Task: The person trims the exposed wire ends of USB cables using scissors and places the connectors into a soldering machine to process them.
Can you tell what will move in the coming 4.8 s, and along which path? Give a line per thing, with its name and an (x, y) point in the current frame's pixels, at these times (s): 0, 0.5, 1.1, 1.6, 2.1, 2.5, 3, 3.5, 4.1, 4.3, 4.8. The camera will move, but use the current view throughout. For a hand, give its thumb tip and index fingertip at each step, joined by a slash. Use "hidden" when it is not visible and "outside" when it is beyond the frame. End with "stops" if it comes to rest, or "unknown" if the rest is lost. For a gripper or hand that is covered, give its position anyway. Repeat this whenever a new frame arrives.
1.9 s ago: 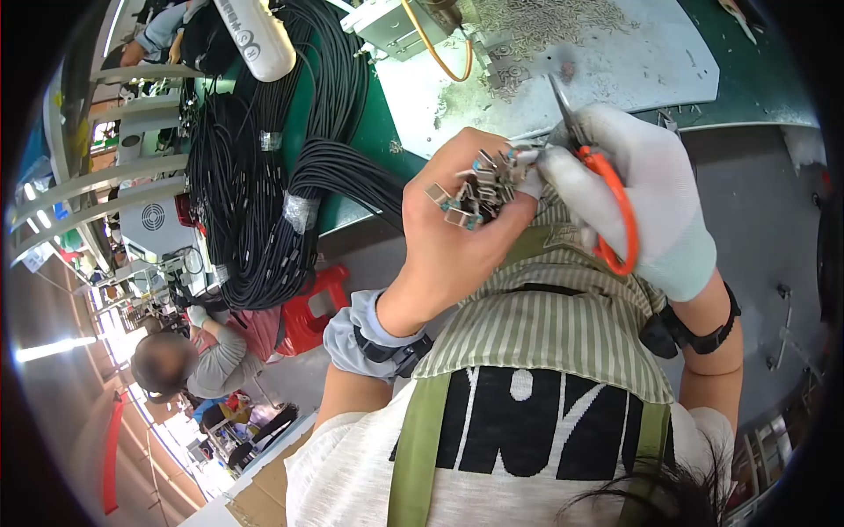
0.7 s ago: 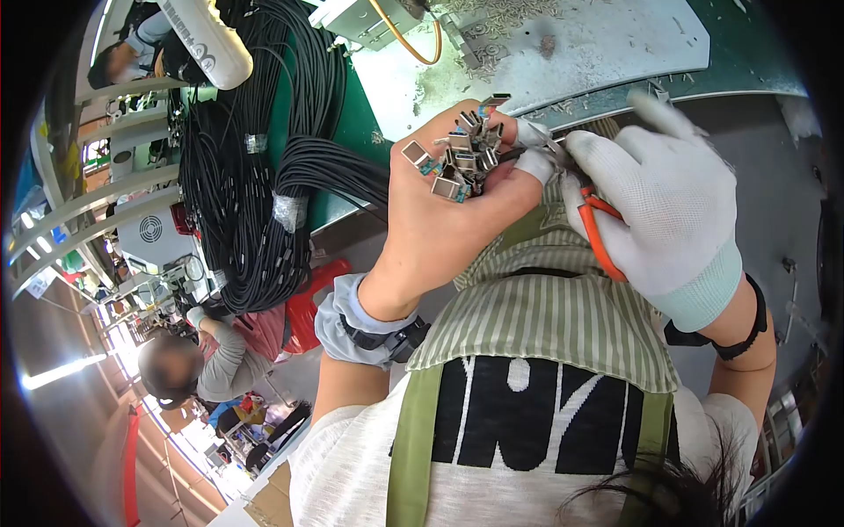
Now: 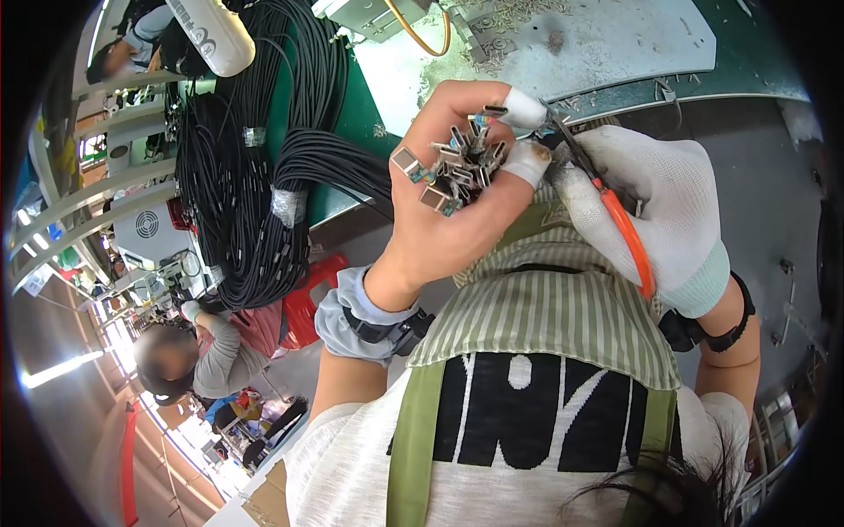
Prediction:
orange-handled scissors: (605, 195) (601, 176) (620, 104) (527, 39) (526, 37) (523, 37) (683, 102) (517, 156) (613, 167) (623, 201) (592, 161)
bundle of black USB cables: (459, 166) (504, 160) (436, 142) (441, 115) (447, 123) (448, 120) (395, 157) (419, 154) (494, 203) (514, 248) (462, 150)
left hand: (526, 177)/(519, 113) (548, 153)/(535, 126) (447, 82)/(446, 72) (459, 59)/(444, 43) (470, 70)/(449, 56) (466, 66)/(445, 52) (380, 116)/(394, 94) (458, 129)/(473, 104) (550, 186)/(550, 144) (544, 238)/(571, 227) (530, 147)/(522, 139)
right hand: (578, 182)/(570, 153) (600, 147)/(595, 114) (580, 101)/(583, 110) (485, 27)/(512, 56) (489, 34)/(509, 59) (490, 27)/(507, 54) (651, 80)/(644, 81) (487, 163)/(492, 150) (590, 126)/(590, 180) (594, 184)/(606, 221) (574, 155)/(573, 113)

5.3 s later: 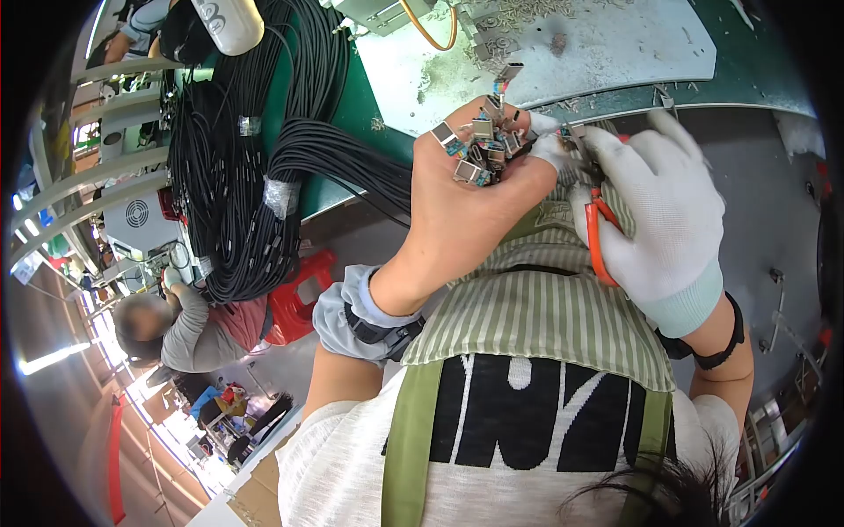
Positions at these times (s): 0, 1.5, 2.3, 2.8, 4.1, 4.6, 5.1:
orange-handled scissors: (593, 200) (593, 108) (538, 22) (542, 26) (540, 27) (537, 24) (566, 178)
bundle of black USB cables: (483, 145) (417, 143) (445, 108) (453, 114) (463, 127) (452, 105) (440, 147)
left hand: (548, 156)/(529, 138) (422, 86)/(419, 82) (481, 53)/(454, 38) (482, 55)/(469, 48) (484, 53)/(474, 51) (454, 47)/(463, 49) (461, 122)/(480, 102)
right hand: (603, 180)/(599, 135) (560, 101)/(575, 119) (503, 17)/(527, 45) (509, 24)/(522, 45) (503, 23)/(523, 50) (503, 23)/(530, 50) (549, 156)/(552, 146)

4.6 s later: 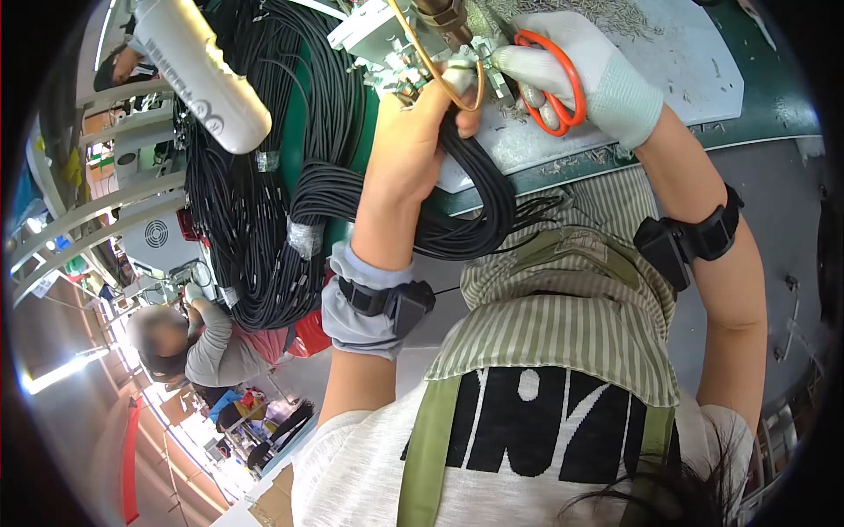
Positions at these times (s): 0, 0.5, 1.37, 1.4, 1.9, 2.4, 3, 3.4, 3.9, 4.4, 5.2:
orange-handled scissors: (534, 59) (562, 220) (618, 173) (618, 176) (613, 204) (596, 241) (573, 214) (580, 230) (533, 60) (532, 58) (564, 78)
bundle of black USB cables: (456, 142) (446, 191) (499, 235) (502, 242) (462, 201) (473, 197) (479, 184) (449, 174) (444, 145) stops
left hand: (455, 84)/(463, 85) (464, 170)/(482, 143) (537, 216)/(541, 178) (538, 222)/(546, 186) (530, 219)/(531, 184) (548, 203)/(530, 171) (535, 186)/(522, 175) (491, 168)/(484, 164) (462, 72)/(447, 70) (471, 86)/(457, 75) (455, 102)/(462, 98)
right hand: (500, 62)/(528, 85) (545, 202)/(550, 188) (588, 163)/(586, 179) (590, 172)/(590, 191) (592, 200)/(594, 163) (596, 230)/(588, 198) (574, 190)/(573, 167) (553, 211)/(557, 196) (486, 53)/(515, 81) (497, 54)/(531, 87) (544, 65)/(537, 78)

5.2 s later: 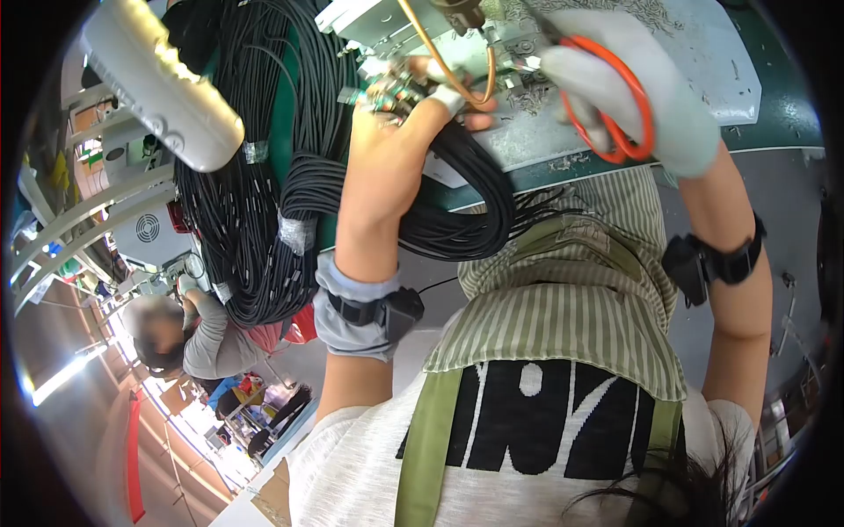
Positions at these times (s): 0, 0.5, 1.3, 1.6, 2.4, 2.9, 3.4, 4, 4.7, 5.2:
orange-handled scissors: (587, 72) (630, 178) (634, 226) (631, 253) (608, 294) (584, 252) (602, 244) (590, 228) (598, 96) (561, 62)
bundle of black USB cables: (448, 140) (453, 181) (482, 203) (502, 225) (474, 294) (452, 210) (479, 222) (457, 172) (437, 159) (443, 151)
left hand: (463, 91)/(471, 87) (464, 145)/(475, 128) (540, 221)/(551, 190) (557, 252)/(567, 229) (532, 328)/(568, 318) (526, 215)/(509, 192) (542, 215)/(539, 182) (526, 183)/(509, 144) (450, 76)/(443, 88) (484, 75)/(459, 82)
right hand: (567, 57)/(556, 70) (590, 167)/(586, 160) (603, 200)/(607, 173) (609, 232)/(603, 214) (577, 311)/(567, 295) (588, 206)/(582, 173) (573, 228)/(563, 197) (554, 230)/(548, 216) (554, 67)/(571, 81) (510, 45)/(537, 82)

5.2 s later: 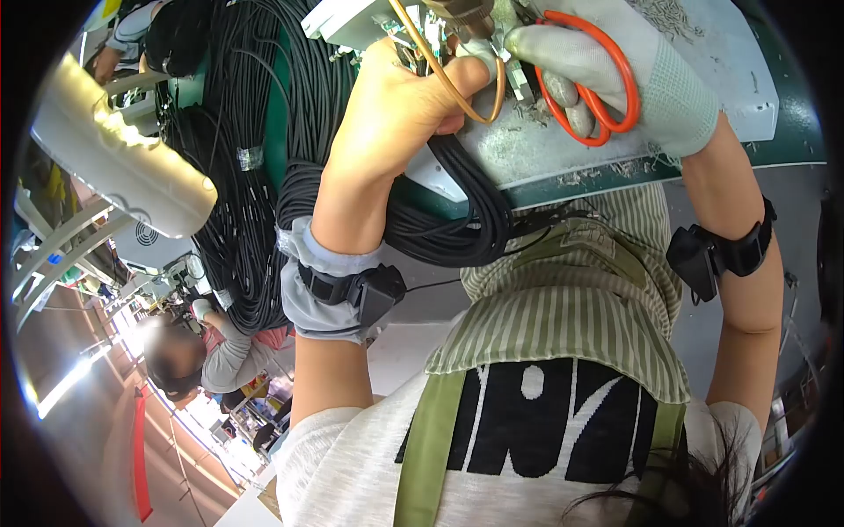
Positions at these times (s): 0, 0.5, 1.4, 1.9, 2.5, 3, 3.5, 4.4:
orange-handled scissors: (567, 53) (573, 53) (636, 184) (630, 197) (612, 259) (594, 236) (590, 227) (562, 43)
bundle of black USB cables: (443, 148) (450, 152) (488, 207) (488, 220) (465, 228) (466, 186) (469, 173) (441, 134)
left hand: (485, 67)/(459, 74) (499, 73)/(488, 69) (526, 215)/(533, 195) (538, 243)/(544, 226) (547, 262)/(554, 226) (551, 193)/(534, 165) (546, 179)/(524, 169) (471, 57)/(460, 65)
right hand: (512, 34)/(542, 73) (513, 48)/(548, 75) (621, 131)/(626, 110) (593, 190)/(581, 176) (578, 249)/(580, 223) (596, 214)/(589, 182) (567, 207)/(584, 191) (510, 33)/(542, 72)

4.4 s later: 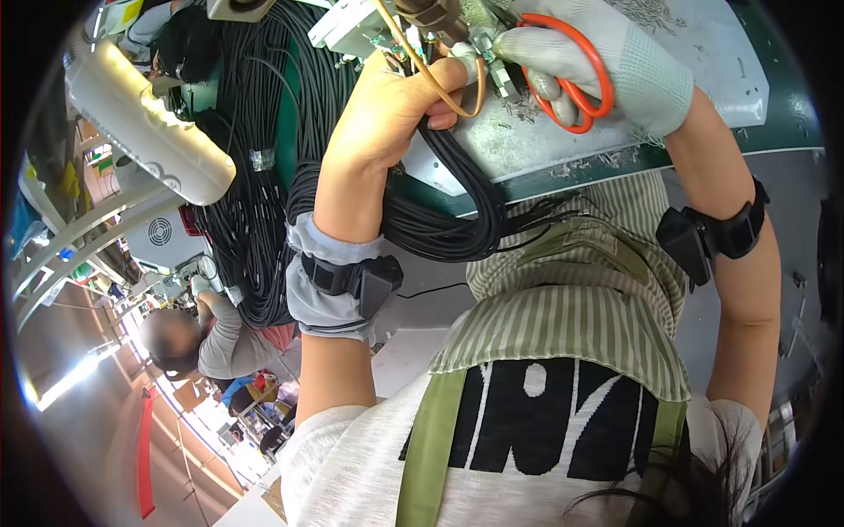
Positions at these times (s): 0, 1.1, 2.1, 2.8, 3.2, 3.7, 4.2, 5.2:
orange-handled scissors: (547, 50) (545, 49) (647, 170) (621, 196) (622, 229) (617, 212) (582, 240) (567, 236)
bundle of black USB cables: (438, 140) (442, 134) (429, 199) (465, 232) (484, 285) (418, 211) (467, 220) (463, 195)
left hand: (465, 66)/(455, 74) (461, 73)/(460, 81) (519, 206)/(516, 192) (551, 246)/(519, 195) (520, 255)/(546, 232) (489, 198)/(473, 142) (531, 213)/(513, 145) (516, 191)/(486, 176)
right hand: (497, 44)/(530, 78) (510, 52)/(523, 73) (618, 160)/(622, 148) (580, 173)/(572, 174) (589, 211)/(587, 228) (589, 208)/(591, 176) (591, 217)/(575, 184) (565, 207)/(561, 178)

